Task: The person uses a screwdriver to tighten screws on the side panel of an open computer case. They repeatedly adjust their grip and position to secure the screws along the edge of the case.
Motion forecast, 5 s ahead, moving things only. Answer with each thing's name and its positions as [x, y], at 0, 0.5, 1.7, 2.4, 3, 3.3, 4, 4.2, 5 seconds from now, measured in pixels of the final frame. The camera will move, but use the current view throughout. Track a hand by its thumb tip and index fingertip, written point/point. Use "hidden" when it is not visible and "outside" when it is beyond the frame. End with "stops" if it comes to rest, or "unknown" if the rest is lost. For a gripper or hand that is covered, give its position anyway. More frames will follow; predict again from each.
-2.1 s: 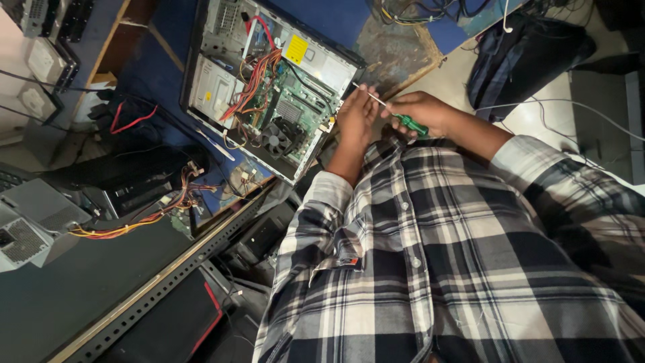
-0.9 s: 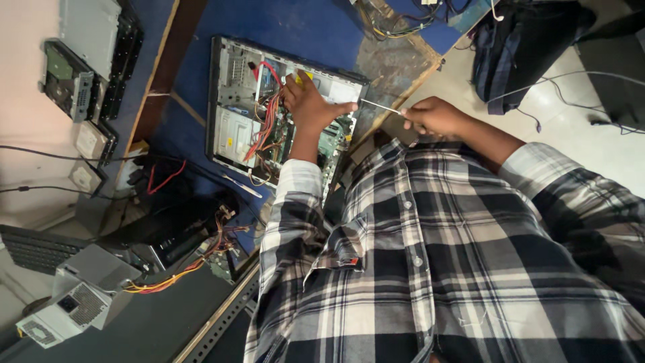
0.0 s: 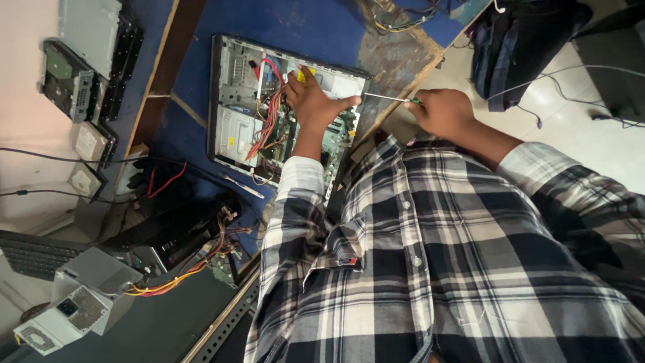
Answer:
left hand: [359, 101]/[298, 65] [362, 98]/[301, 63] [366, 96]/[307, 59] [367, 95]/[309, 58] [369, 95]/[310, 58] [369, 94]/[310, 57] [371, 93]/[313, 55] stops
right hand: [406, 107]/[419, 108] [412, 112]/[424, 106] [408, 102]/[417, 120] [418, 105]/[432, 103] [414, 97]/[426, 120] [418, 106]/[434, 103] [411, 99]/[430, 111] [419, 111]/[432, 105] [413, 92]/[433, 107]

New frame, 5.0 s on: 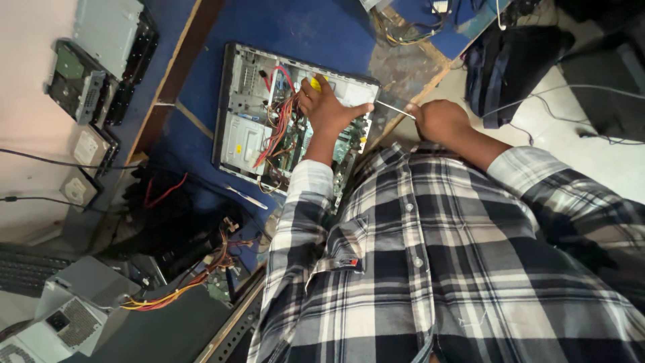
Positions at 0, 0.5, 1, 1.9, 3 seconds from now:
right hand: [408, 108]/[427, 123] [424, 125]/[434, 118] [419, 119]/[424, 123] [414, 121]/[424, 131] [414, 113]/[416, 127]

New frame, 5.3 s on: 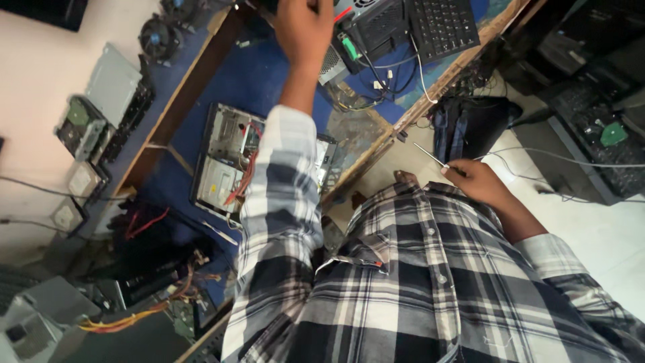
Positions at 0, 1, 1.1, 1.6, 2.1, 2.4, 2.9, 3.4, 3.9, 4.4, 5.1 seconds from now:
green-handled screwdriver: [444, 166] [385, 191] [386, 193] [382, 198] [379, 192] [374, 189] [363, 181] [359, 181] [357, 179] [355, 178] [352, 178]
left hand: [327, 4]/[320, 11] [341, 182]/[346, 176] [341, 184]/[346, 178] [338, 186]/[343, 181] [338, 178]/[344, 174] [338, 171]/[340, 167] [335, 160]/[333, 153] [334, 162]/[328, 153] [332, 161]/[328, 154] [335, 163]/[332, 154] [342, 164]/[337, 155]
right hand: [444, 173]/[445, 172] [390, 200]/[384, 195] [391, 200]/[384, 197] [385, 197]/[380, 205] [380, 199]/[384, 192] [371, 195]/[379, 190] [359, 189]/[370, 185] [356, 188]/[365, 184] [353, 184]/[363, 183] [347, 175]/[348, 188] [344, 177]/[347, 189]

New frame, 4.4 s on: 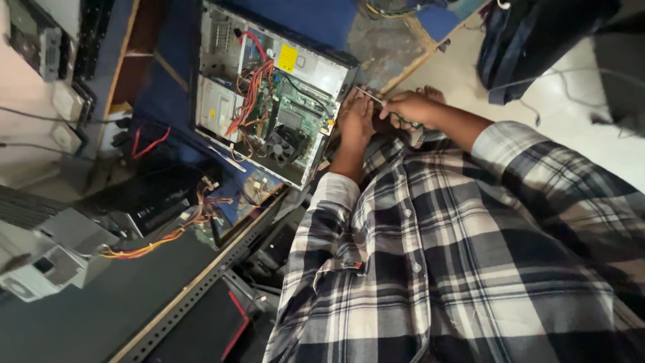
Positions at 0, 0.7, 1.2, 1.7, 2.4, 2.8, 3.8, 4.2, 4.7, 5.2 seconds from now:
left hand: [363, 84]/[359, 71] [371, 85]/[366, 71] [370, 86]/[365, 73] [370, 89]/[364, 76] [368, 90]/[354, 78] [369, 88]/[353, 77] [367, 97]/[362, 90] stops
right hand: [376, 102]/[376, 117] [373, 103]/[374, 118] [373, 104]/[373, 118] [375, 109]/[374, 120] [374, 107]/[375, 120] [374, 106]/[374, 119] [376, 110]/[390, 124] [376, 111]/[386, 125] [377, 110]/[384, 125] [375, 113]/[386, 116]

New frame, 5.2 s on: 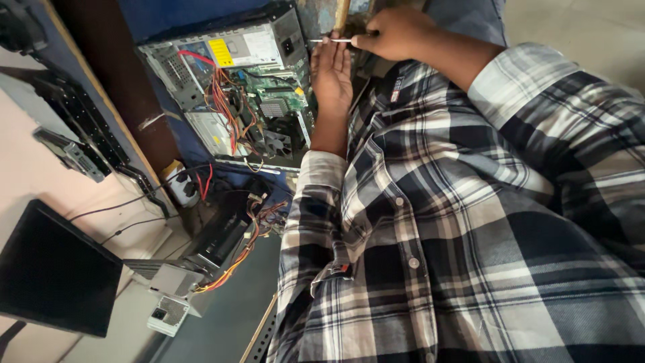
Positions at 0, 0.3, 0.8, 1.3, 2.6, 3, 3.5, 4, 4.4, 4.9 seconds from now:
green-handled screwdriver: [354, 40] [352, 43] [349, 43] [347, 43] [348, 44] [339, 46] [337, 43] [344, 44] [346, 45] [347, 49]
right hand: [339, 43]/[363, 35] [338, 46]/[360, 33] [335, 45]/[363, 42] [341, 52]/[355, 37] [330, 29]/[363, 46] [331, 60]/[350, 42] [324, 51]/[344, 46] [330, 46]/[355, 48] [331, 31]/[346, 37] [330, 53]/[350, 48]

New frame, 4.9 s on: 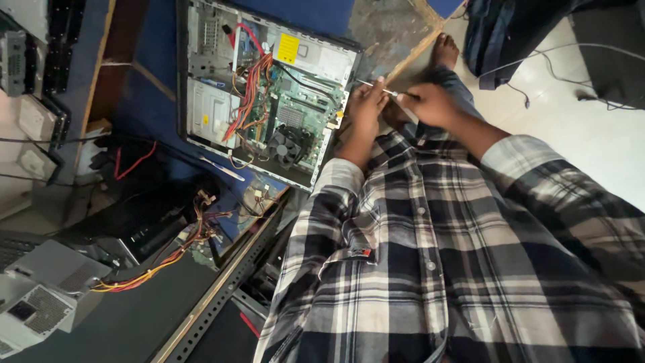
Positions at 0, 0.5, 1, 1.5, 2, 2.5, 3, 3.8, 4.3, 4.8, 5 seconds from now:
green-handled screwdriver: [397, 96] [395, 99] [400, 100] [407, 118] [398, 123] [400, 108] [400, 90] [392, 95] [396, 86] [396, 86] [399, 82]
left hand: [384, 66]/[378, 69] [383, 70]/[381, 73] [371, 79]/[367, 71] [366, 95]/[368, 89] [350, 106]/[350, 104] [345, 97]/[342, 90] [346, 86]/[338, 76] [349, 89]/[344, 80] [364, 75]/[364, 72] [382, 71]/[380, 65] [383, 62]/[379, 66]
right hand: [386, 92]/[395, 97] [387, 98]/[399, 92] [389, 105]/[400, 106] [401, 121]/[412, 123] [396, 128]/[404, 127] [397, 113]/[408, 111] [394, 93]/[407, 89] [389, 99]/[398, 98] [393, 84]/[399, 94] [391, 76]/[396, 94] [395, 83]/[407, 77]

